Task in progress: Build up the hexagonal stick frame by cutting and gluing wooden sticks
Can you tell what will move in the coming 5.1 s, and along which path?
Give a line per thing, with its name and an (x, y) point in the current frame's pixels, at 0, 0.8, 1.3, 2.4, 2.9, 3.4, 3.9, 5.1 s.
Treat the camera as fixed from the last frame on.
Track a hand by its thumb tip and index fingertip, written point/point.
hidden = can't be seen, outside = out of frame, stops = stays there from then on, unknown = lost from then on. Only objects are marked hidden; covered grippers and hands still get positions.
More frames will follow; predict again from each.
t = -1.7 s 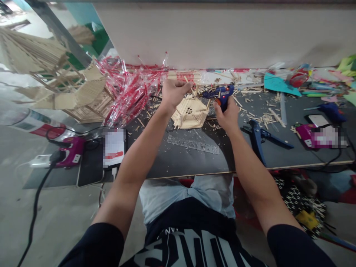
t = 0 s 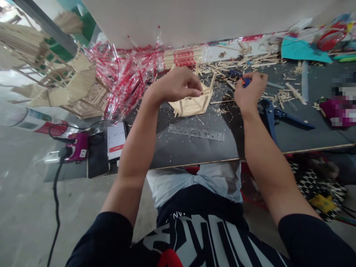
thin wooden stick: (200, 92) (200, 95) (200, 95) (199, 97) (200, 96) (201, 95) (192, 98) (185, 100)
left hand: (199, 96)/(199, 96) (196, 98)/(197, 99) (196, 100)/(197, 100) (196, 101)/(195, 100) (197, 100)/(196, 101) (196, 100)/(195, 101) (183, 95)/(181, 97) (180, 99)/(181, 100)
right hand: (237, 81)/(241, 79) (237, 83)/(239, 80) (237, 82)/(238, 80) (202, 106)/(208, 100) (202, 104)/(207, 101) (201, 104)/(207, 101) (197, 104)/(199, 92) (186, 101)/(184, 103)

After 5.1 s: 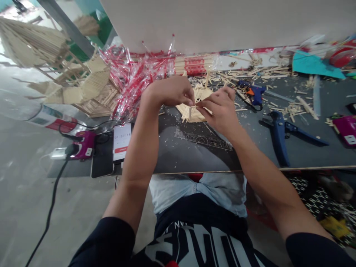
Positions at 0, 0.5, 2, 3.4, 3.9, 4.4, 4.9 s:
thin wooden stick: (195, 105) (196, 106) (222, 104) (219, 103) (214, 103) stops
left hand: (191, 104)/(191, 106) (192, 105)/(192, 108) (214, 104)/(209, 108) (213, 105)/(208, 108) (207, 105)/(204, 107) (200, 106)/(195, 107) (200, 105)/(196, 106)
right hand: (196, 107)/(194, 108) (197, 106)/(194, 107) (215, 108)/(212, 105) (214, 108)/(213, 106) (212, 108)/(214, 105) (213, 107)/(215, 104) (225, 96)/(219, 93)

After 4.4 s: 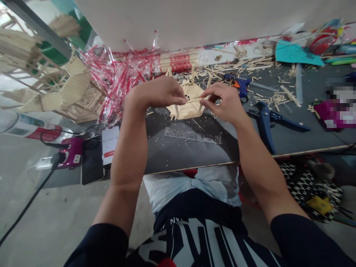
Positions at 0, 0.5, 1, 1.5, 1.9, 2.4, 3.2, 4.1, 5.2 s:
bunch of wooden sticks: (175, 109) (175, 109) (175, 109) (175, 109) (175, 109) (179, 98) (177, 97) (178, 96) (183, 95)
left hand: (185, 104)/(182, 105) (184, 103)/(182, 104) (182, 93)/(182, 96) (166, 110)/(169, 110) (176, 114)/(176, 113) (179, 114)/(175, 115) (172, 109)/(167, 111) (167, 111)/(168, 112) (161, 107)/(160, 98)
right hand: (198, 103)/(200, 101) (208, 91)/(203, 89) (204, 95)/(207, 96) (201, 103)/(201, 103) (205, 94)/(205, 98) (225, 77)/(215, 79) (212, 83)/(210, 83) (202, 94)/(203, 87) (210, 94)/(209, 95)

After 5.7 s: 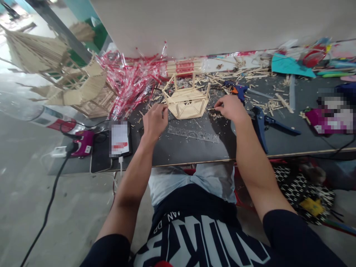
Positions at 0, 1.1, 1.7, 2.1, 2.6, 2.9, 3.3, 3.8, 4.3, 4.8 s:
thin wooden stick: (214, 109) (185, 103) (192, 101) (193, 99) (199, 110) (196, 113) (195, 119) (196, 126) stops
clear plastic ruler: (194, 134) (194, 134) (194, 134) (194, 134) (194, 135) (194, 135) (195, 137) (199, 111) (195, 107) (197, 109)
left hand: (166, 110)/(168, 109) (179, 108)/(178, 101) (179, 105)/(181, 104) (177, 109)/(178, 102) (188, 138)/(186, 134) (185, 138)/(184, 131) (185, 140)/(182, 142) (184, 119)/(182, 123) (174, 111)/(174, 110) (179, 109)/(175, 111)
right hand: (216, 109)/(213, 110) (186, 104)/(185, 102) (200, 104)/(200, 96) (206, 94)/(207, 95) (213, 96)/(214, 98) (207, 106)/(211, 105) (203, 115)/(208, 114) (219, 105)/(208, 107) (210, 107)/(219, 103) (216, 104)/(222, 103)

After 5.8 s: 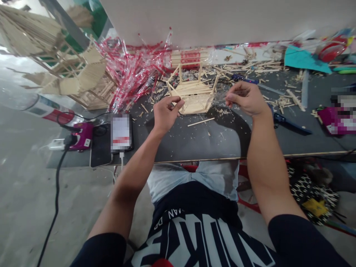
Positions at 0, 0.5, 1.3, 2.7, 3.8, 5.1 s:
clear plastic ruler: (205, 101) (205, 101) (206, 100) (208, 101) (212, 94) (212, 93)
left hand: (183, 102)/(182, 103) (183, 101)/(182, 103) (183, 101)/(182, 102) (185, 103)/(182, 110) (184, 99)/(185, 112) (184, 100)/(185, 111)
right hand: (225, 98)/(230, 97) (225, 98)/(230, 97) (223, 96)/(230, 96) (226, 96)/(230, 92) (230, 90)/(230, 89) (229, 87)/(230, 89)

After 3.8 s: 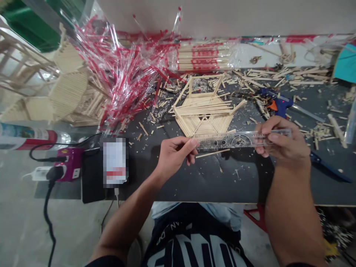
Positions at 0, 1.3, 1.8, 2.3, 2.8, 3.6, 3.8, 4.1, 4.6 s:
clear plastic ruler: (240, 139) (240, 139) (240, 138) (242, 137) (240, 137) (240, 136) (240, 137) (238, 147) (212, 182)
left hand: (199, 140)/(197, 150) (199, 141)/(198, 150) (198, 140)/(198, 148) (197, 140)/(197, 147) (199, 140)/(196, 147) (199, 140)/(197, 146) (198, 140)/(197, 148) (199, 143)/(196, 148) (192, 146)/(187, 147)
right hand: (266, 136)/(265, 134) (268, 135)/(266, 133) (266, 134)/(264, 133) (265, 134)/(264, 132) (266, 132)/(263, 131) (265, 132)/(262, 131) (266, 133)/(262, 132) (292, 169)/(254, 147) (227, 160)/(226, 149)

